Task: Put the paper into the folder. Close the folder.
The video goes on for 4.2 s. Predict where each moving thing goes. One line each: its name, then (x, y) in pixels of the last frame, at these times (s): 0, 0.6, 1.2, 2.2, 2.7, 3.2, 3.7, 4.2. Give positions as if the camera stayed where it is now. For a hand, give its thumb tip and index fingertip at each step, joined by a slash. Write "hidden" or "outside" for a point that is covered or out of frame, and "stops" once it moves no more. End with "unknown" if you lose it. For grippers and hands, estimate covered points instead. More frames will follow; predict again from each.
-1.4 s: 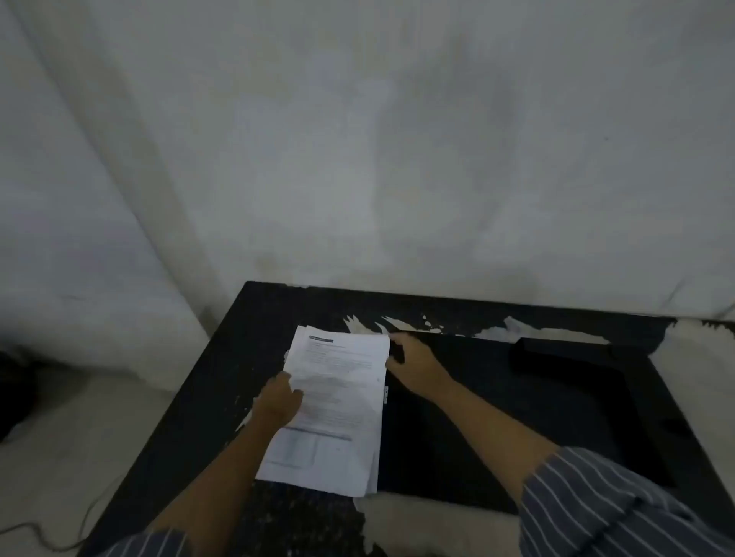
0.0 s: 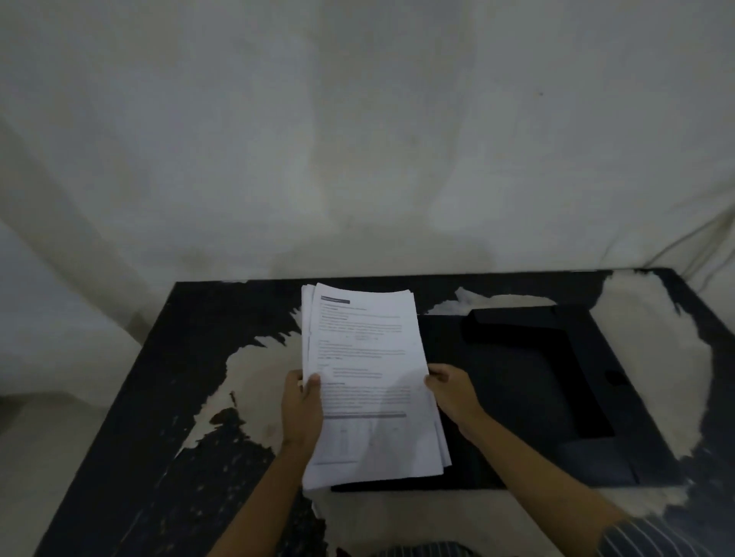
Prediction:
stack of printed white papers: (370, 385) (431, 407) (479, 393) (550, 385) (550, 385) (550, 385) (550, 385) hidden
black box folder: (505, 396) (505, 396) (505, 396) (505, 396) (501, 399) (517, 401) (556, 396) (572, 384)
left hand: (314, 372)/(316, 374) (380, 391)/(369, 386) (429, 381)/(420, 371) (432, 457)/(415, 438) (358, 481)/(329, 474) (384, 408)/(392, 398) (544, 385)/(553, 364) (552, 416)/(536, 379)
right hand: (429, 381)/(423, 369) (573, 392)/(592, 378) (582, 411)/(617, 392) (511, 453)/(502, 407) (472, 484)/(459, 429) (469, 455)/(462, 419) (578, 301)/(575, 277) (639, 356)/(635, 326)

